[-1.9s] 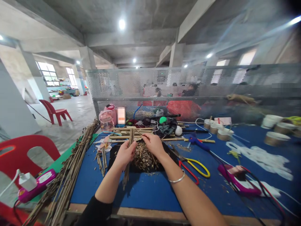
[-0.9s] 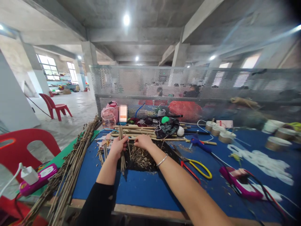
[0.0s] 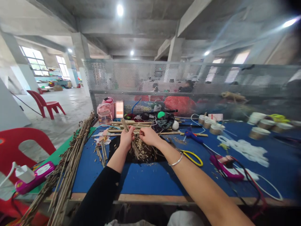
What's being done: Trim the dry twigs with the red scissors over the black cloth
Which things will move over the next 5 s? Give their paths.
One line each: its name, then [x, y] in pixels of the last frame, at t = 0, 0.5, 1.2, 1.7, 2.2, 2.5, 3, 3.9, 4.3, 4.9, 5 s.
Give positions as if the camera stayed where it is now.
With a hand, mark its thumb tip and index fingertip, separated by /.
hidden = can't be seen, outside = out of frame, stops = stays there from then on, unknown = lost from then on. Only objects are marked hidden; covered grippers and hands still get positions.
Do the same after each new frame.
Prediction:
bundle of dry twigs: [130, 139] [131, 142] [132, 146] [136, 149] [134, 147] stops
short thin dry twig: hidden hidden [164, 147] hidden hidden hidden hidden hidden [159, 156] [154, 146] [154, 145]
left hand: [133, 126]/[131, 129] [133, 129]/[132, 133] [135, 133]/[134, 137] [138, 135]/[141, 139] [136, 135]/[137, 136] [137, 136]/[136, 135] [137, 136]/[137, 136] [142, 138]/[138, 138] stops
right hand: [141, 135]/[141, 136] [144, 136]/[145, 135] [164, 146]/[158, 147] [152, 137]/[151, 130] [153, 150]/[155, 149] [154, 149]/[154, 150] [156, 146]/[155, 145] [141, 149]/[142, 144] [162, 157]/[163, 154] [155, 152]/[155, 153] [153, 149]/[154, 150]

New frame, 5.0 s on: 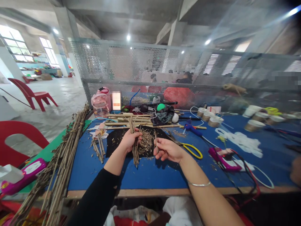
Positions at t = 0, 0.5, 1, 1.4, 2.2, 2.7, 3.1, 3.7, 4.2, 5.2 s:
bundle of dry twigs: [134, 142] [129, 141] [118, 144] [117, 146] [111, 147] stops
scissors with red and yellow handles: [185, 148] [185, 148] [185, 148] [185, 148] [185, 148] [185, 148] [185, 148] [180, 140] [153, 138] [150, 143]
short thin dry twig: [156, 139] [156, 144] [156, 144] [156, 144] [154, 143] [152, 143] [148, 144] [141, 135] [145, 132] [144, 137]
left hand: [142, 133]/[138, 130] [138, 131]/[136, 127] [124, 145]/[123, 139] [124, 140]/[115, 131] [127, 148]/[126, 144] [126, 150]/[127, 146] [143, 138]/[144, 140] [142, 131]/[140, 129] [146, 132]/[144, 131] [144, 136]/[145, 136]
right hand: [155, 144]/[156, 145] [162, 134]/[160, 136] [155, 137]/[156, 136] [156, 133]/[158, 137] [133, 133]/[132, 136] [153, 139]/[154, 140] [154, 147]/[153, 143] [176, 146]/[179, 138] [147, 142]/[149, 130] [144, 144]/[143, 137]

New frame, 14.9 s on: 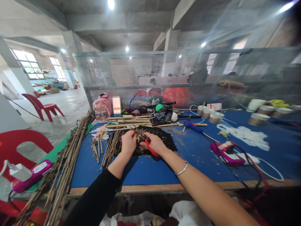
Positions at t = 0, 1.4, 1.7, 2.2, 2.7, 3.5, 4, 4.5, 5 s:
scissors with red and yellow handles: [146, 140] [146, 140] [145, 140] [150, 137] [152, 137] [150, 135] [149, 137] stops
long thin dry twig: hidden hidden hidden hidden [120, 139] [149, 146] [146, 150] [145, 148] [145, 148]
left hand: [137, 134]/[140, 134] [137, 132]/[139, 136] [137, 132]/[138, 136] [125, 128]/[126, 128] [122, 143]/[120, 143] [147, 135]/[145, 133] [146, 133]/[145, 136] [145, 132]/[143, 135] [144, 131]/[143, 134]
right hand: [141, 144]/[142, 136] [141, 143]/[141, 137] [141, 143]/[141, 138] [145, 138]/[147, 134] [147, 137]/[148, 133] [145, 138]/[146, 130] [143, 140]/[145, 131] [144, 138]/[145, 134] [143, 139]/[143, 134]

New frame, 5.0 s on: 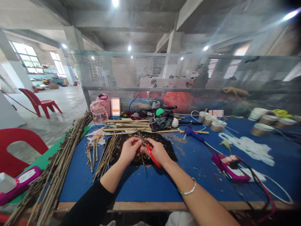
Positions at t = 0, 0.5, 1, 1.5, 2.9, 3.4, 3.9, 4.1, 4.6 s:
long thin dry twig: [143, 158] [142, 157] [140, 153] [140, 153] [142, 153] stops

